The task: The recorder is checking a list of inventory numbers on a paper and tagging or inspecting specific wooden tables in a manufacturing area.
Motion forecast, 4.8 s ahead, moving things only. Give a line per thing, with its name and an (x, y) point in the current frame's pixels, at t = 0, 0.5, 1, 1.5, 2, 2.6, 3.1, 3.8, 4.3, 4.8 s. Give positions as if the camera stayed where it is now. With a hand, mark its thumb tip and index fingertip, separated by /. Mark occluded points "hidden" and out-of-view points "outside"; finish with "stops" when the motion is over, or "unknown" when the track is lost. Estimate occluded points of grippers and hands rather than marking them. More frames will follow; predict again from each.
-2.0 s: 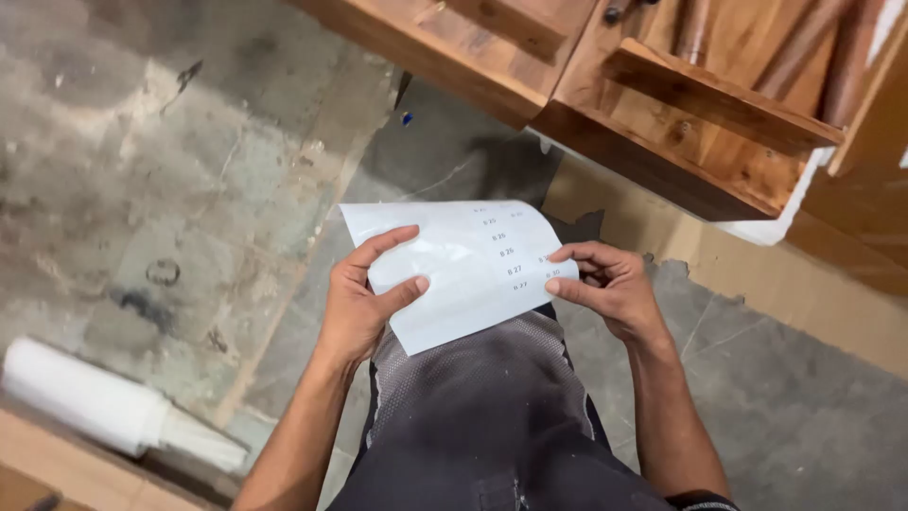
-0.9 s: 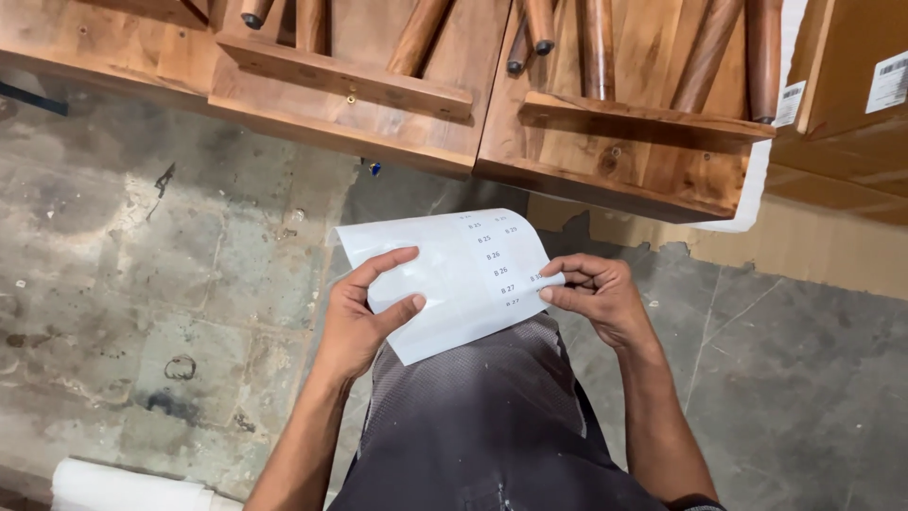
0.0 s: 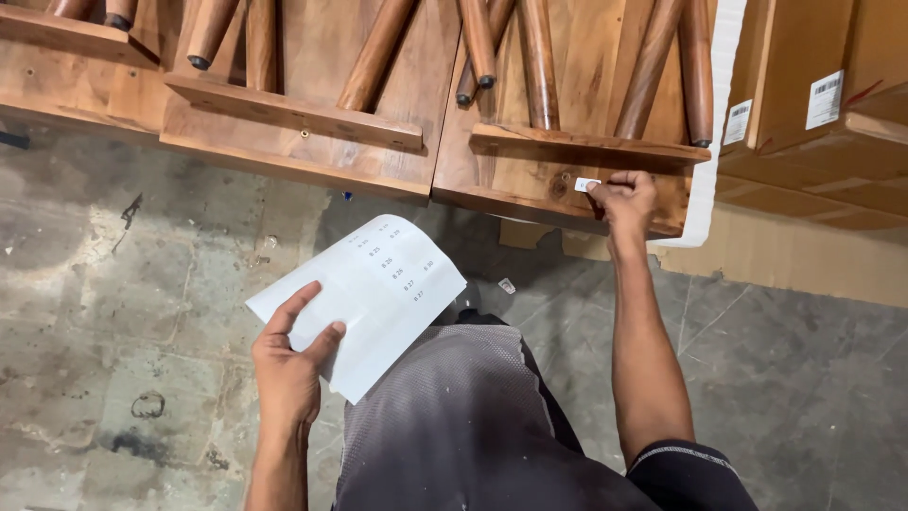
white sheet of number labels: (362, 301) (362, 306) (358, 301) (389, 309) (420, 310) (421, 307) stops
small white number sticker: (428, 265) (426, 271) (429, 271) (462, 288) (507, 279) (608, 158) (609, 156) stops
left hand: (344, 327)/(322, 287) (340, 336)/(320, 297) (333, 324)/(315, 281) (361, 328)/(350, 282) (387, 325)/(377, 280) (395, 322)/(383, 279) (401, 318)/(388, 275) (397, 321)/(383, 280) stops
right hand: (591, 184)/(613, 177) (616, 184)/(621, 176) (611, 216)/(605, 178) (477, 288)/(463, 247) (508, 282)/(508, 267) (613, 165)/(621, 164) (615, 162)/(628, 162) (599, 156)/(649, 141) stops

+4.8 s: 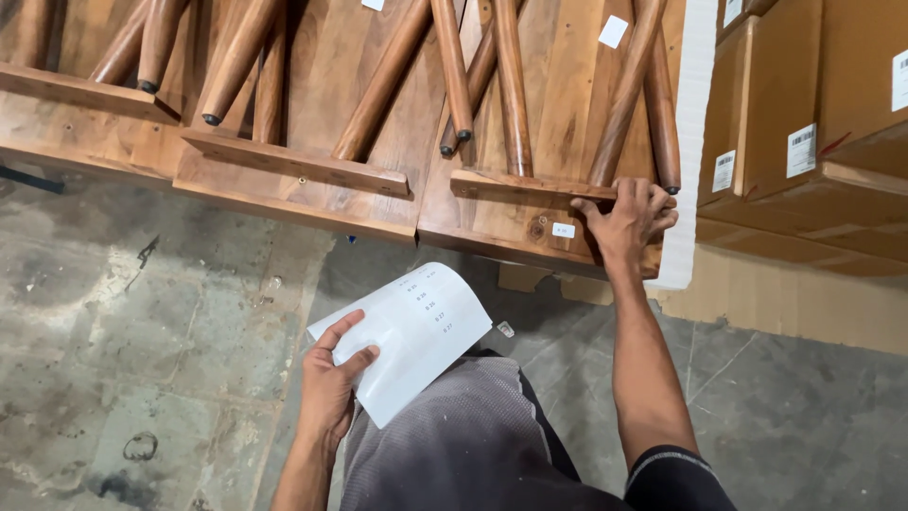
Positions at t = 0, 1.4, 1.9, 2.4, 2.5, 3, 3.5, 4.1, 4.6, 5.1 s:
white sheet of number labels: (403, 336) (416, 317) (369, 302) (209, 316) (175, 310) (120, 272) (88, 209) outside (3, 183) (36, 188)
small white number sticker: hidden hidden hidden hidden hidden (126, 243) (150, 189) (162, 199) (306, 192) (299, 190)
left hand: (377, 354)/(365, 317) (397, 333)/(377, 303) (347, 324)/(327, 292) (177, 348)/(168, 311) (146, 353)/(140, 318) (75, 316)/(73, 287) (32, 246)/(33, 217) outside outside outside/(16, 180)
right hand: (572, 204)/(614, 189) (580, 229)/(615, 193) (484, 295)/(500, 256) (279, 274)/(275, 235) (250, 280)/(242, 247) (201, 250)/(197, 225) (177, 199)/(175, 179) (189, 215)/(188, 209) (324, 194)/(352, 187) (323, 198)/(361, 221)

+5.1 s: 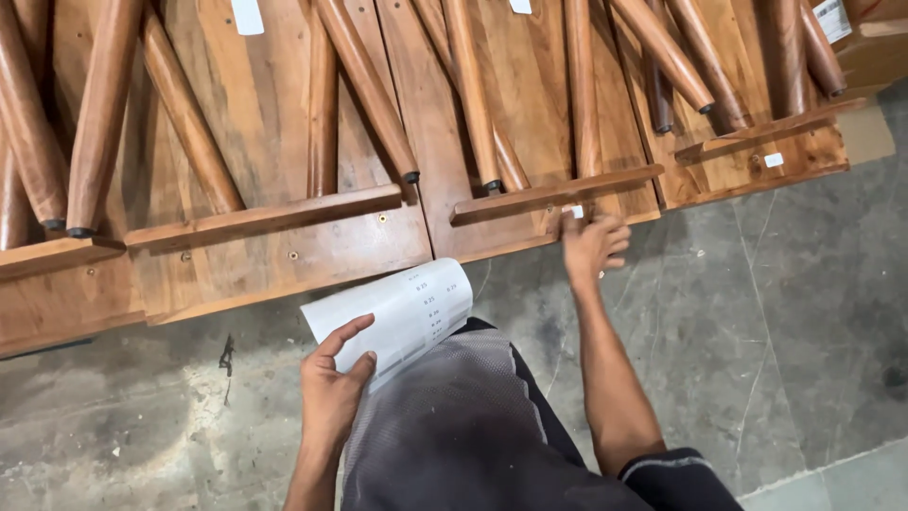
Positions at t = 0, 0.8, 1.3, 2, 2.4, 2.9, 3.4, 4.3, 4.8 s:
white sheet of number labels: (393, 317) (390, 323) (400, 317) (434, 325) (449, 316) (457, 311) (459, 307) stops
small white number sticker: hidden hidden hidden (495, 300) (510, 297) (587, 199) (584, 193) stops
left hand: (374, 355)/(371, 318) (366, 359)/(365, 320) (371, 358)/(364, 316) (398, 364)/(399, 321) (418, 356)/(418, 312) (430, 348)/(427, 304) stops
right hand: (566, 212)/(603, 219) (584, 204)/(632, 198) (534, 257)/(564, 207) (502, 307)/(494, 276) (517, 298)/(517, 282) (589, 200)/(608, 192) (581, 195)/(618, 185) (569, 194)/(607, 170) (574, 199)/(605, 173)

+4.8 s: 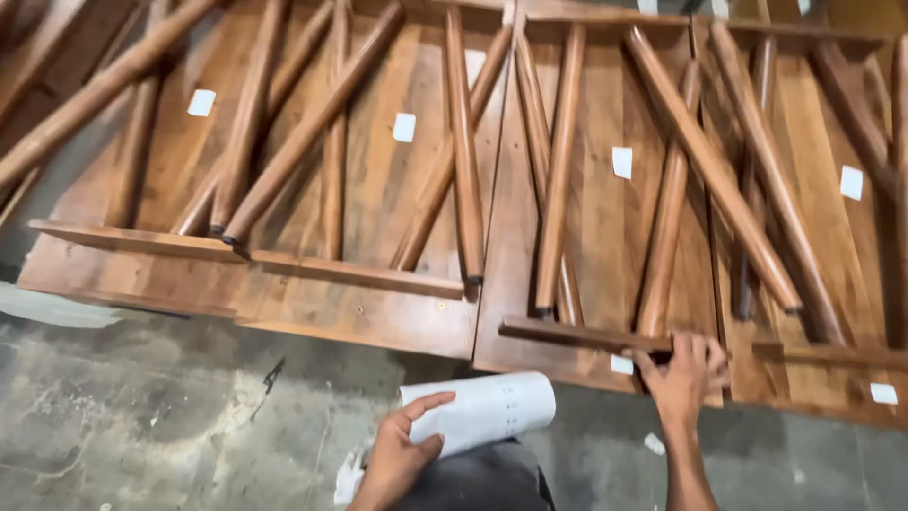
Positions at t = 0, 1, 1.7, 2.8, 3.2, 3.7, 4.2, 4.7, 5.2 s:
white sheet of number labels: (478, 409) (494, 397) (465, 394) (196, 416) (182, 371) (193, 354) (109, 351) (94, 346) (74, 347)
small white number sticker: hidden hidden hidden (249, 390) (271, 352) (334, 330) (379, 315) stops
small white number sticker: hidden hidden hidden (243, 374) (245, 352) (247, 328) (172, 327) (156, 326) (135, 331)
left hand: (440, 439)/(452, 397) (461, 424)/(471, 383) (430, 439)/(427, 394) outside/(156, 471) (133, 426)/(133, 386) (162, 388)/(170, 351) (67, 391)/(79, 356) (53, 384)/(72, 350) (27, 384)/(48, 348)
right hand: (630, 353)/(668, 339) (642, 348)/(671, 329) (665, 350)/(685, 323) (266, 393)/(274, 355) (270, 360)/(272, 338) (311, 338)/(318, 327) (378, 311)/(410, 301) (394, 313)/(407, 339) (400, 309)/(406, 315)

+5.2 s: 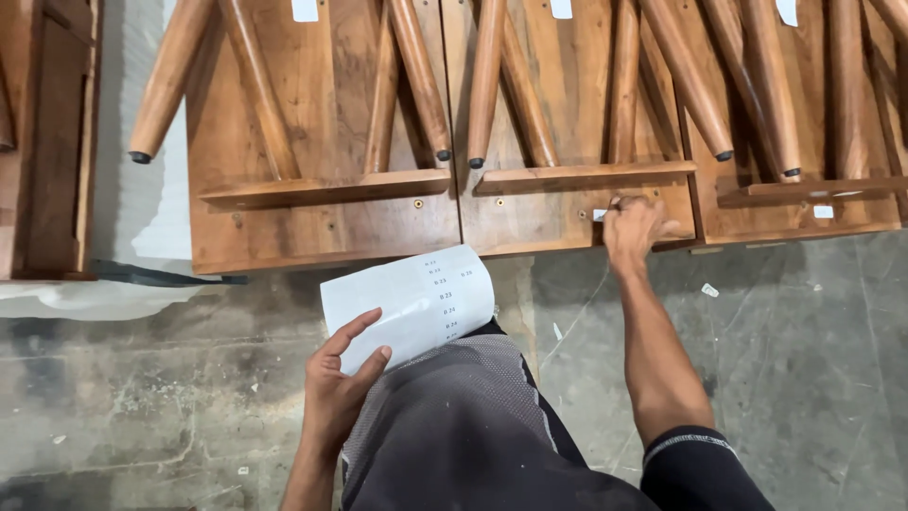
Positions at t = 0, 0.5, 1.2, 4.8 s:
white sheet of number labels: (409, 305) (390, 304) (408, 318) (407, 384)
small white number sticker: (467, 274) (444, 267) (434, 263) hidden
left hand: (388, 352)/(381, 313) (373, 350)/(362, 314) (416, 367)/(388, 348) (404, 405)/(396, 372)
right hand: (616, 206)/(616, 212) (615, 216)/(616, 209) (541, 5)/outside (689, 412)/(674, 399)

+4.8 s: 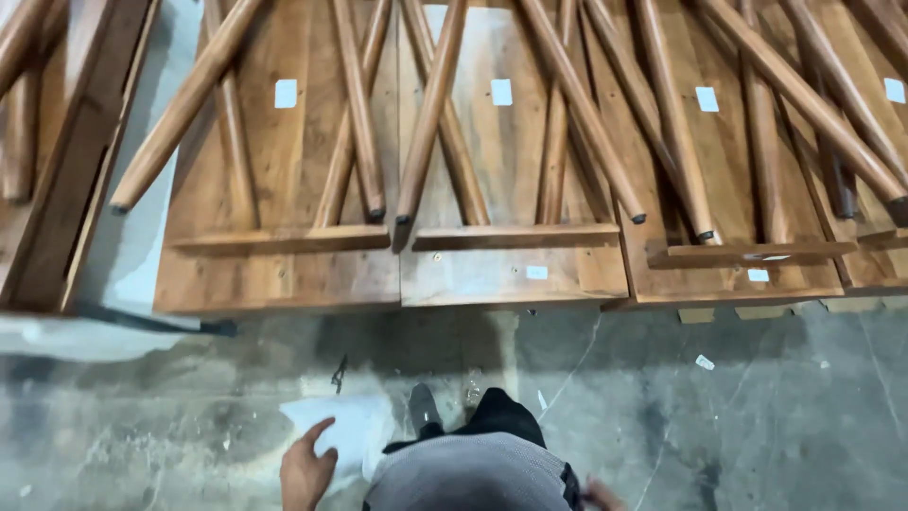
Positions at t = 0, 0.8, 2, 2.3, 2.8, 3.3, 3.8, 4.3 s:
white sheet of number labels: (340, 431) outside outside outside (315, 396) (357, 356) (369, 345) (376, 342)
small white number sticker: hidden (512, 455) outside outside (546, 276) (545, 242) stops
left hand: (334, 452)/(331, 418) outside outside outside (297, 451)/(294, 418) (340, 403)/(335, 371) (351, 387)/(348, 356) (359, 386)/(357, 355)
right hand: (631, 479)/(621, 466) outside/(569, 483) outside outside/(400, 505) (545, 283)/(555, 280) (552, 247)/(577, 240) (552, 241)/(580, 237) (554, 241)/(582, 231)

